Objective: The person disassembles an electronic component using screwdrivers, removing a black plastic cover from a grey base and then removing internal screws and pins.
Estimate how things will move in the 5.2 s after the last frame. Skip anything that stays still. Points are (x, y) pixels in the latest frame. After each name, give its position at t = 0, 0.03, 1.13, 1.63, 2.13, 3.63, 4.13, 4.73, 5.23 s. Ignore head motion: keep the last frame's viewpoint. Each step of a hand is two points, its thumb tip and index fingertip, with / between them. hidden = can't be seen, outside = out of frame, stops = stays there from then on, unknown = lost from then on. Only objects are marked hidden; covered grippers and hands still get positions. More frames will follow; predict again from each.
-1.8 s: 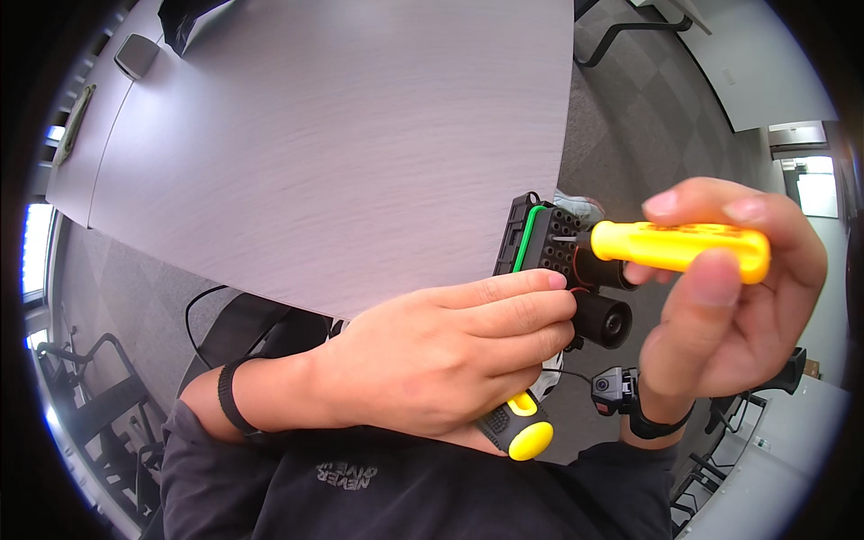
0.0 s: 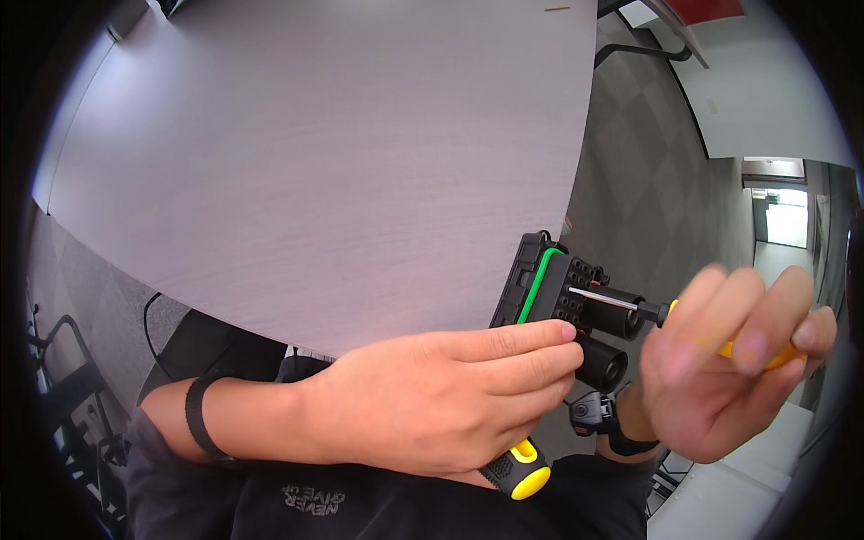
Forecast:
small yellow screwdriver: (689, 321) (678, 317) (681, 342) (689, 337) (682, 328) (698, 317) (718, 329) (711, 335) (711, 326)
large black and yellow screwdriver: (513, 463) (512, 463) (518, 466) (523, 466) (522, 465) (522, 467) (237, 324) (152, 250) (123, 243)
black plastic connector with green seal: (558, 300) (557, 301) (560, 303) (562, 301) (561, 297) (560, 297) (558, 317) stops
left hand: (492, 429)/(525, 386) (492, 430)/(528, 384) (501, 437)/(547, 383) (506, 428)/(546, 381) (526, 421)/(549, 379) (514, 441)/(543, 386) unknown
right hand: (776, 381)/(789, 320) (789, 382)/(788, 339) (775, 380)/(757, 413) (817, 386)/(767, 408) (811, 364)/(766, 383) (803, 365)/(753, 353) (808, 346)/(749, 354) (807, 360)/(751, 360) (806, 356)/(750, 353)

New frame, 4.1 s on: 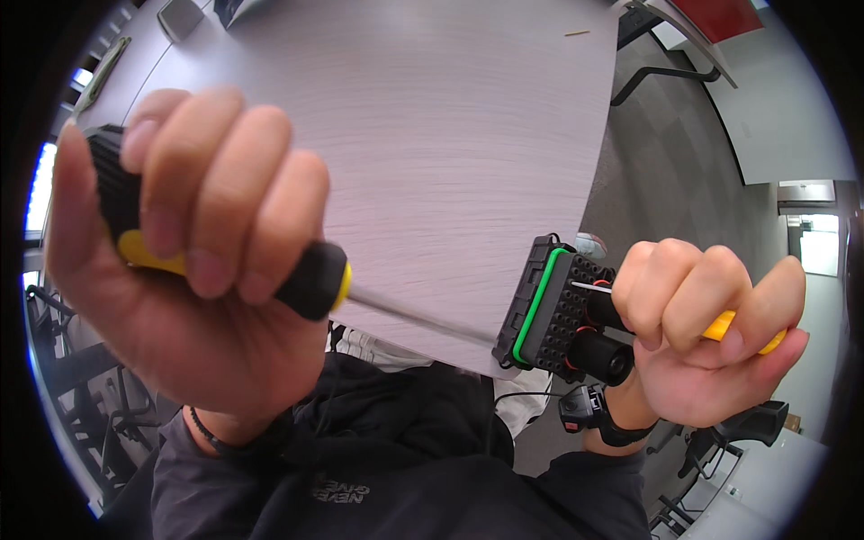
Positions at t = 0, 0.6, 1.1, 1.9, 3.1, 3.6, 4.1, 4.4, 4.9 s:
small yellow screwdriver: (702, 321) (694, 328) (695, 319) (683, 329) (693, 314) (718, 305) (709, 298) (704, 295) (723, 319)
large black and yellow screwdriver: (277, 263) (234, 201) (232, 183) (225, 189) (417, 158) (694, 397) (439, 262) (323, 43) hidden
left hand: (54, 171)/(130, 171) (84, 163)/(217, 166) (65, 161)/(246, 148) unknown
right hand: (803, 337)/(736, 347) (800, 350)/(736, 352) (798, 345)/(735, 344) (788, 354)/(724, 354) (789, 337)/(697, 314) (750, 298)/(672, 296) (751, 351)/(685, 285) (743, 375)/(710, 270) (754, 413)/(731, 284)

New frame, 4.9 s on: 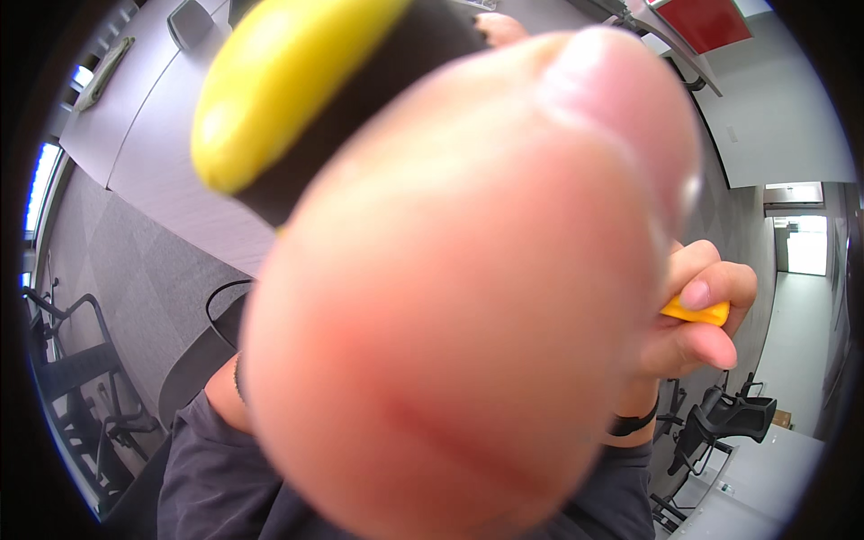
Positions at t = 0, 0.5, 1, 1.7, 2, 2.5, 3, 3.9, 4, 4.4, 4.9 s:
small yellow screwdriver: (686, 310) (640, 282) (651, 302) (667, 288) (663, 293) (664, 302) (662, 301) (654, 292) (660, 295) (619, 285) (651, 270)
large black and yellow screwdriver: (371, 101) (420, 126) (465, 259) (227, 149) (253, 99) (253, 133) (354, 187) (435, 142) (427, 78) (482, 137) (467, 146)
left hand: outside/(575, 213) outside/(527, 188) (218, 109)/(522, 263) unknown
right hand: (717, 387)/(692, 283) (670, 349)/(679, 254) (614, 385)/(706, 280) (721, 349)/(761, 240) (702, 334)/(724, 267) (741, 357)/(709, 289) (743, 359)/(703, 286) (753, 321)/(706, 282) (750, 323)/(701, 284) (711, 293)/(650, 260) (627, 309)/(665, 239)

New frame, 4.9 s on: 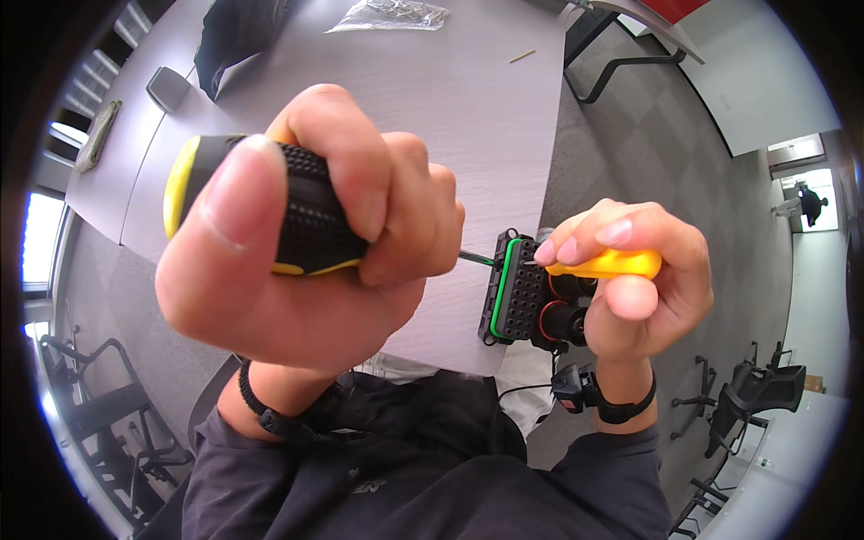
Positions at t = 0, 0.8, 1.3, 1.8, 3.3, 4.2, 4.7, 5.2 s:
small yellow screwdriver: (594, 266) (619, 269) (617, 268) (621, 277) (609, 261) (642, 289) (644, 301) (649, 314)
large black and yellow screwdriver: (317, 219) (317, 223) (308, 218) (299, 220) (285, 242) (402, 247) (389, 204) (389, 204)
black plastic connector with green seal: (522, 292) (522, 292) (522, 292) (522, 292) (522, 292) (522, 292) (608, 329) (683, 427)
left hand: (180, 192)/(351, 221) (166, 181)/(330, 220) (178, 166)/(317, 207) (176, 161)/(300, 203) (131, 249)/(269, 239) (414, 296)/(424, 242) (504, 356)/(576, 236) (574, 424)/(668, 317)
right hand: (570, 311)/(609, 229) (607, 317)/(661, 201) (657, 281)/(642, 222) (655, 340)/(644, 235) (630, 282)/(613, 238) (700, 311)/(686, 272) (703, 325)/(701, 295) (684, 310)/(668, 303)

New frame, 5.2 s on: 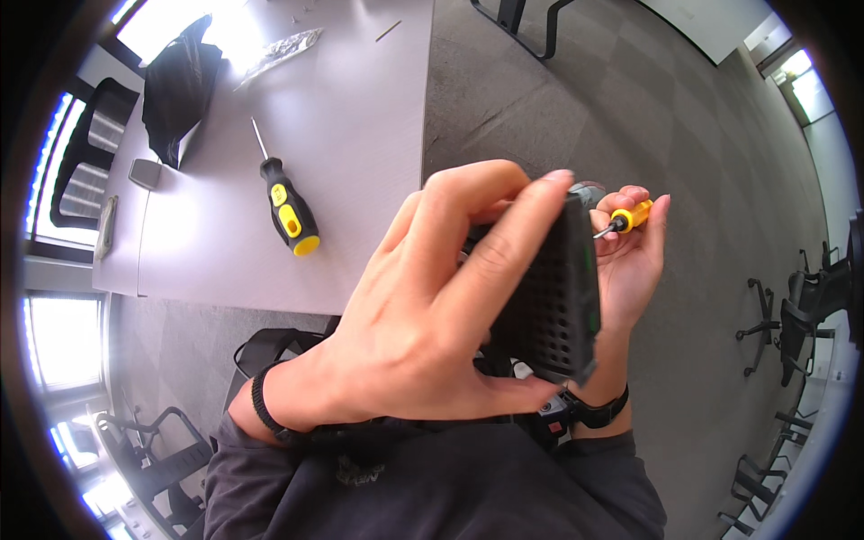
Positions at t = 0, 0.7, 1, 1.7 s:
small yellow screwdriver: (625, 220) (540, 258) (521, 210) (531, 221)
black plastic connector with green seal: (543, 294) (500, 228) (442, 181) (356, 121)
left hand: (531, 365)/(556, 174) (472, 288)/(485, 152) (428, 245)/(397, 98) (385, 148)/(308, 53)
right hand: (669, 203)/(642, 199) (494, 289)/(493, 210) (470, 226)/(466, 174) (532, 233)/(519, 210)

